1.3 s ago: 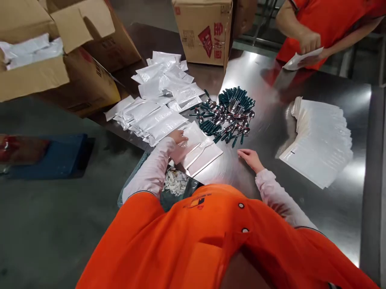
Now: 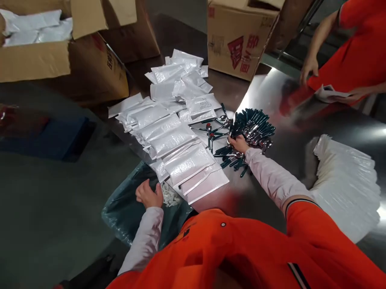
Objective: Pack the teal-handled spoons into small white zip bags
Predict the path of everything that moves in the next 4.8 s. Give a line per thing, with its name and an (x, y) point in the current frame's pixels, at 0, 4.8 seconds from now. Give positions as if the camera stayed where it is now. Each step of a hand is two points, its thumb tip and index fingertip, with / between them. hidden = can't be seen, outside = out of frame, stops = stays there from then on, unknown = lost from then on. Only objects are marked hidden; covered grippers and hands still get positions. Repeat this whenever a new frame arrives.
white zip bag: (338, 215) (290, 223)
left hand: (159, 182)/(151, 178) (239, 222)/(238, 209)

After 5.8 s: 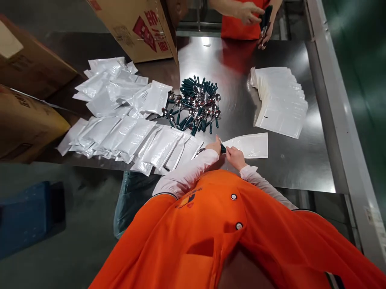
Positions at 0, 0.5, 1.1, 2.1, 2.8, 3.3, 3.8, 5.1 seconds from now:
white zip bag: (247, 146) (251, 143) (222, 158) (216, 152) (212, 153) (208, 153) (209, 156) (168, 144)
bunch of teal-handled spoons: (220, 149) (212, 145) (211, 141) (218, 142) hidden hidden hidden hidden
left hand: (219, 150)/(216, 139) (217, 148)/(217, 144) (214, 127)/(217, 105) (209, 144)/(211, 144) (213, 141)/(215, 140) (184, 119)/(185, 126) (201, 142)/(200, 142) (155, 129)/(156, 129)
right hand: (227, 150)/(225, 149) (224, 152)/(223, 134) (212, 153)/(211, 144) (219, 149)/(219, 147) (219, 143)/(218, 147) (214, 145)/(214, 146) (215, 145)/(216, 148) (206, 129)/(207, 130)

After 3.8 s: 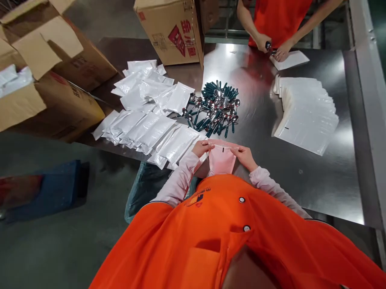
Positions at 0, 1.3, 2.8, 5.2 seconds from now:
white zip bag: (221, 159) (182, 141) (178, 148) (178, 148)
bunch of teal-handled spoons: hidden hidden (231, 134) (226, 157)
left hand: (216, 144)/(215, 144) (175, 126)/(175, 127) (178, 156)/(179, 158) unknown
right hand: (230, 149)/(230, 152) (222, 132)/(223, 134) (233, 133)/(231, 133) (226, 145)/(226, 151)

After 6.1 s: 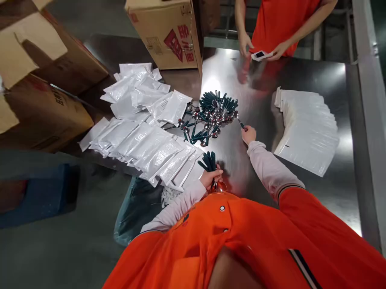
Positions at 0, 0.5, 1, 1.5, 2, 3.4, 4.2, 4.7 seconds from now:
bunch of teal-handled spoons: (212, 169) (211, 155) (214, 162) (211, 166) hidden (203, 160) stops
teal-handled spoon: (240, 122) (258, 132) (221, 154) (218, 159) hidden hidden hidden hidden
left hand: (224, 171)/(219, 169) (221, 156)/(215, 161) (224, 165)/(220, 165) (221, 171)/(216, 171) unknown
right hand: (241, 131)/(242, 130) (269, 128)/(268, 127) (219, 146)/(222, 148) (215, 146)/(215, 145) (211, 146)/(215, 147) (218, 172)/(217, 165) (217, 174)/(223, 175) unknown

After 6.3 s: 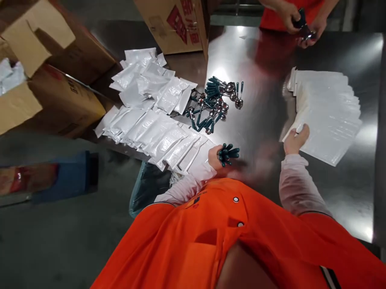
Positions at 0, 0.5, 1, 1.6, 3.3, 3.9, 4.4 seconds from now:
white zip bag: (317, 145) (299, 152) (304, 160) (258, 176) (225, 176) (221, 174) (217, 181)
bunch of teal-handled spoons: (226, 155) (224, 155) (221, 160) (227, 160) (211, 150) (219, 165) hidden
left hand: (229, 145)/(229, 150) (228, 149)/(224, 150) (222, 163)/(220, 161) (225, 163)/(223, 160) (228, 165)/(231, 161) (213, 165)/(220, 150) (211, 175)/(209, 172)
right hand: (289, 133)/(290, 126) (274, 155)/(281, 147) (280, 156)/(280, 154) (242, 161)/(239, 161) (215, 154)/(211, 153) (219, 175)/(219, 162) (222, 176)/(222, 176)

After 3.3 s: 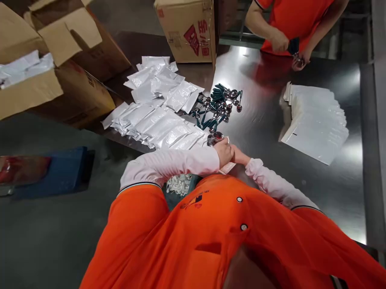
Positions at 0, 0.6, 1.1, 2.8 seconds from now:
white zip bag: (228, 165) (225, 160) (223, 162) (144, 224)
bunch of teal-handled spoons: (216, 140) (223, 156) hidden hidden
left hand: (231, 154)/(234, 153) (216, 156)/(223, 144) (215, 166)/(213, 163) (159, 224)/(158, 213)
right hand: (219, 147)/(214, 147) (223, 164)/(223, 154) (225, 164)/(225, 166) (142, 225)/(149, 224)

